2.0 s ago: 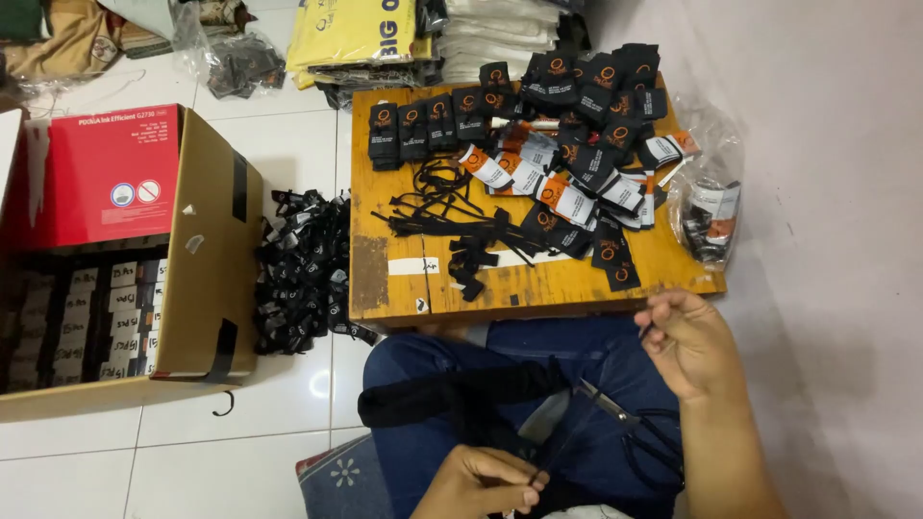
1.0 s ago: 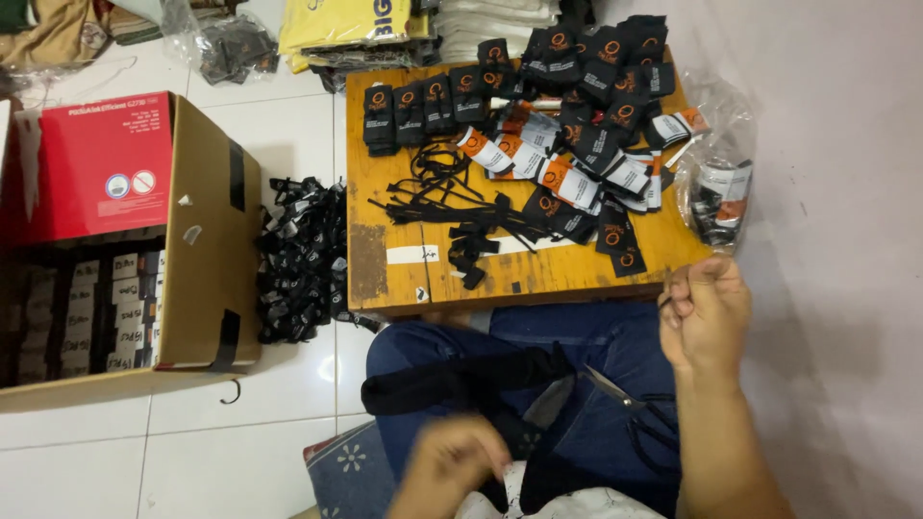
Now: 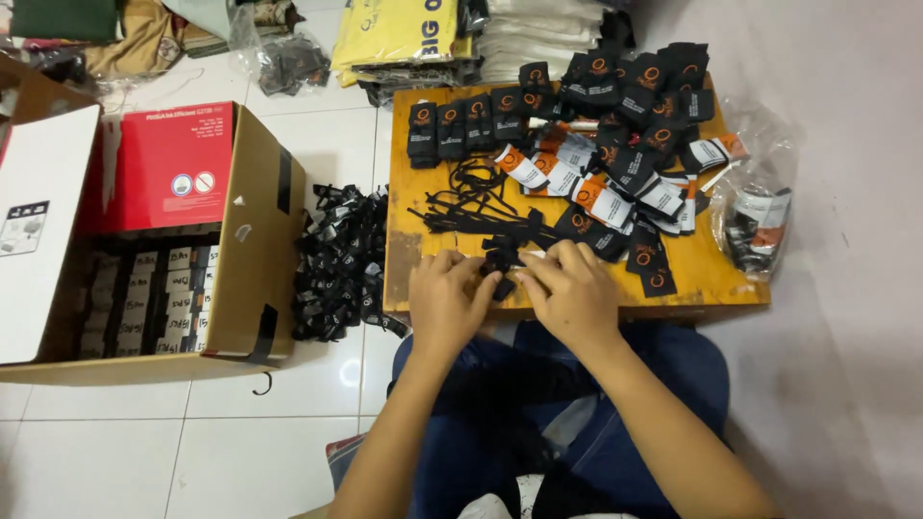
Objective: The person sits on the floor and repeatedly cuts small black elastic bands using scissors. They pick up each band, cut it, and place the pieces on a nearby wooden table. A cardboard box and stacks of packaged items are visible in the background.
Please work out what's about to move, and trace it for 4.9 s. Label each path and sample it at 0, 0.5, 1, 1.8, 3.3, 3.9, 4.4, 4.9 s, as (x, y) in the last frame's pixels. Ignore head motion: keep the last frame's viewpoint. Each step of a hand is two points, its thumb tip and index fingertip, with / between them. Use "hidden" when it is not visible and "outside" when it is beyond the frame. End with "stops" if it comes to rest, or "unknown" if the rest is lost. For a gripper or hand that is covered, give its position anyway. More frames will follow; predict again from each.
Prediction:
black elastic band: (498, 261) (499, 262) (548, 332) (556, 400) (475, 390) (482, 406) (481, 421) (483, 422)
left hand: (499, 277)/(483, 264) (481, 274)/(479, 265) (541, 345)/(518, 291) (516, 370)/(521, 374) (373, 333)/(389, 345) (387, 350)/(405, 365) (370, 344)/(389, 358) (362, 345)/(380, 357)
right hand: (522, 272)/(524, 261) (523, 280)/(526, 270) (564, 320)/(564, 335) (611, 385)/(604, 417) (552, 443)/(542, 450) (518, 433)/(522, 457) (532, 462)/(533, 468) (543, 462)/(554, 471)

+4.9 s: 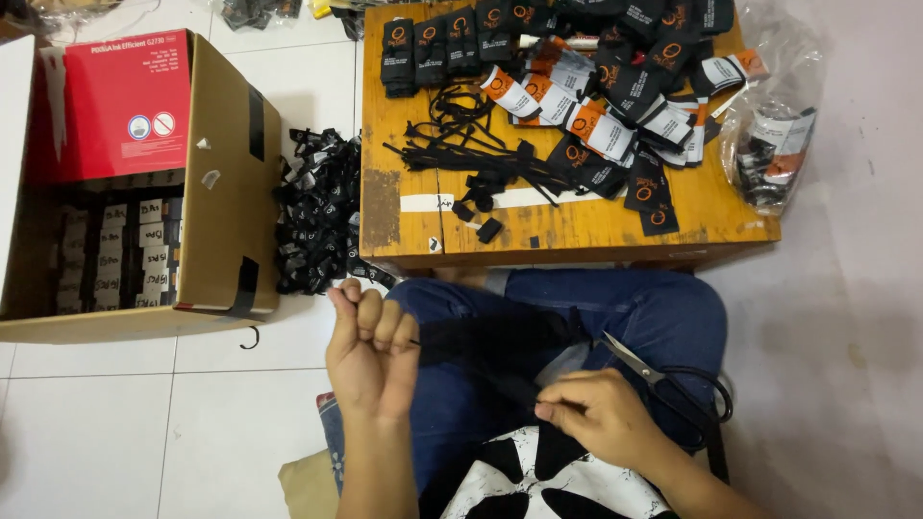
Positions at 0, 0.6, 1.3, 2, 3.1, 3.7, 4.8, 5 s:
black elastic band: (469, 369) (498, 325) (622, 348) (627, 373) (607, 359) (668, 300) hidden hidden
left hand: (333, 290)/(352, 301) (386, 288)/(380, 280) (509, 388)/(525, 385) (569, 462)/(544, 454) (569, 458)/(552, 473) (467, 403)/(456, 404) (457, 192)/(453, 187) (451, 201)/(457, 187)
right hand: (534, 408)/(544, 418) (592, 374)/(582, 370) (715, 308)/(734, 316) (714, 277)/(729, 283) (648, 287)/(673, 281) (676, 277)/(670, 288) (608, 250)/(606, 242) (607, 265)/(604, 254)

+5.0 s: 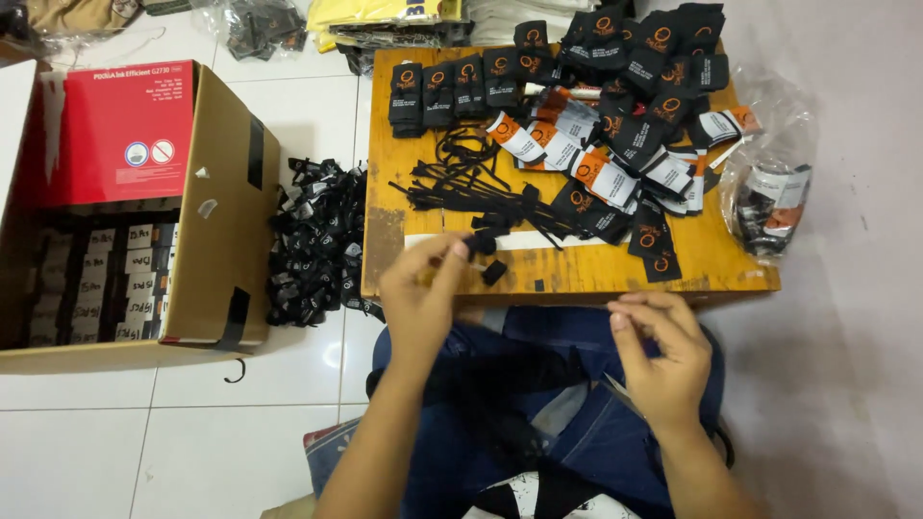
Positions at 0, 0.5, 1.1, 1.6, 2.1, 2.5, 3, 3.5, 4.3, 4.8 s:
black elastic band: (480, 242) (558, 381) (562, 405) (555, 407) (559, 394) (563, 390) (560, 386) (569, 385) (603, 386) (594, 395)
left hand: (461, 248)/(466, 233) (548, 386)/(552, 373) (543, 412)/(550, 405) (545, 410)/(549, 404) (540, 412)/(543, 406) (536, 414)/(543, 405) (519, 407)/(519, 397) (521, 416)/(526, 402) (539, 444)/(548, 441) (528, 437)/(536, 444)
right hand: (615, 315)/(611, 304) (565, 383)/(563, 377) (609, 381)/(612, 421) (571, 395)/(552, 360) (584, 372)/(568, 369) (593, 369)/(573, 354) (606, 369)/(608, 339) (622, 360)/(637, 336) (664, 335)/(670, 294) (668, 343)/(672, 344)

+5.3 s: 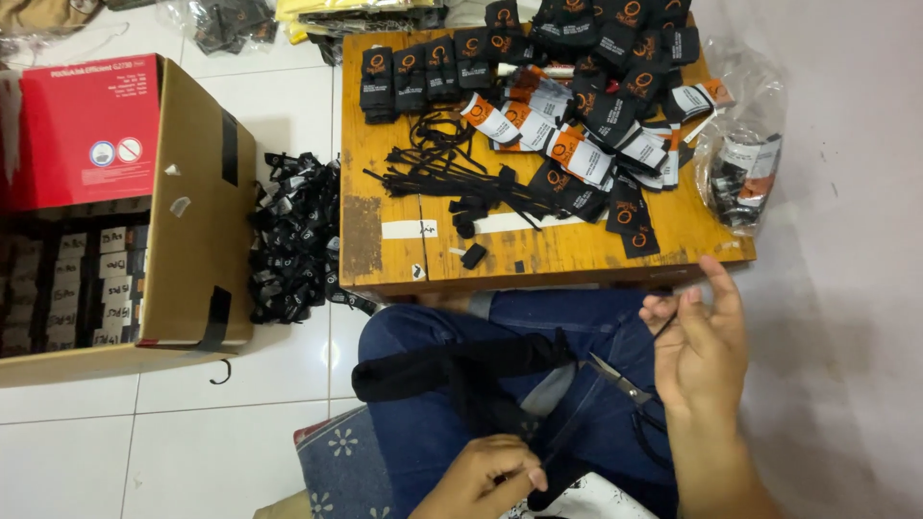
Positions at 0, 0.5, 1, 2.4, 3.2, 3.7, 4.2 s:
black elastic band: (609, 386) (596, 377) (603, 374) (608, 382) (571, 338) (477, 189) hidden
left hand: (542, 469)/(545, 489) (529, 449)/(531, 471) (543, 451)/(537, 462) (548, 473)/(541, 464) (451, 388)/(443, 398) (375, 158)/(380, 157) (357, 162)/(357, 151)
right hand: (688, 290)/(705, 260) (677, 293)/(677, 249) (677, 289)/(670, 302) (704, 276)/(701, 287) (678, 286)/(702, 303) (568, 226)/(592, 215) (467, 261)/(476, 238)

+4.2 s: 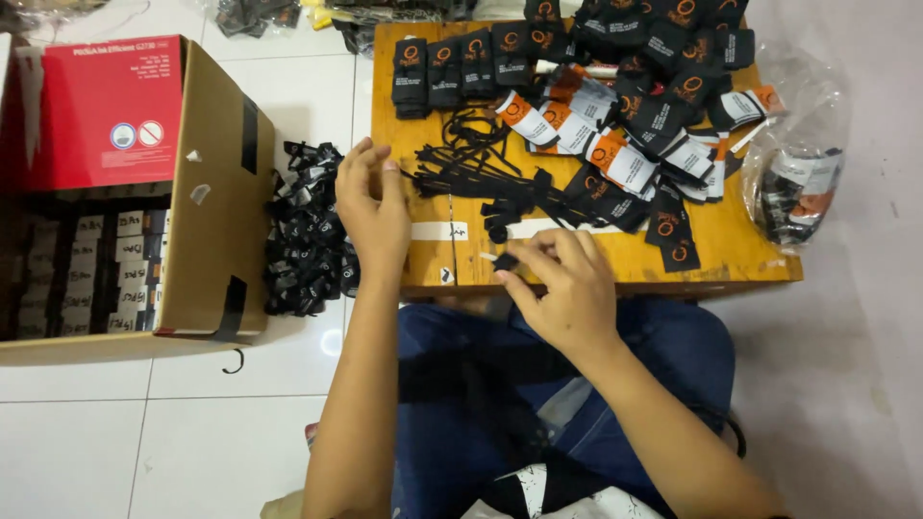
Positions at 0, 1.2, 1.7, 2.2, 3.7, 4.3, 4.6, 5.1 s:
black elastic band: (505, 262) (588, 379) (572, 380) (552, 369) (642, 378) (650, 416) (636, 394) (649, 402)
left hand: (387, 161)/(388, 149) (563, 385)/(572, 377) (538, 378)/(545, 370) (467, 376)/(481, 375) (504, 460)/(544, 459) (586, 506)/outside (563, 457)/(558, 452) outside
right hand: (499, 270)/(510, 247) (622, 366)/(599, 372) (571, 390)/(569, 389) (617, 370)/(604, 365) (689, 340)/(675, 352) (748, 312)/(744, 334) (733, 331)/(741, 348) (707, 298)/(724, 300)

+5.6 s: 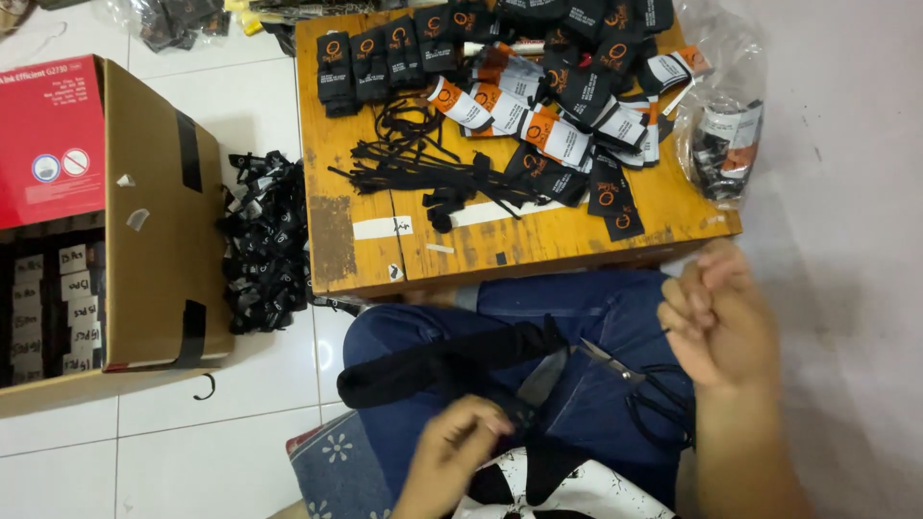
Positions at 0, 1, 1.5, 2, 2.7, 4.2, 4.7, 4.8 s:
black elastic band: (606, 353) (503, 370) (474, 375) (445, 376) (443, 225) hidden hidden hidden
black elastic band: hidden (444, 200) (444, 200) (444, 200) (444, 200) (514, 270) (514, 362) (510, 371)
left hand: (494, 424)/(502, 433) (427, 386)/(436, 391) (394, 369)/(382, 355) (337, 363)/(322, 370) (282, 191)/(259, 193) (326, 159)/(330, 153) (496, 361)/(536, 321) (494, 351)/(535, 327)
right hand: (704, 264)/(703, 267) (584, 360)/(576, 342) (549, 398)/(547, 384) (535, 417)/(540, 415) (590, 258)/(587, 270) (536, 267)/(536, 260) (530, 364)/(532, 353) (518, 385)/(518, 375)

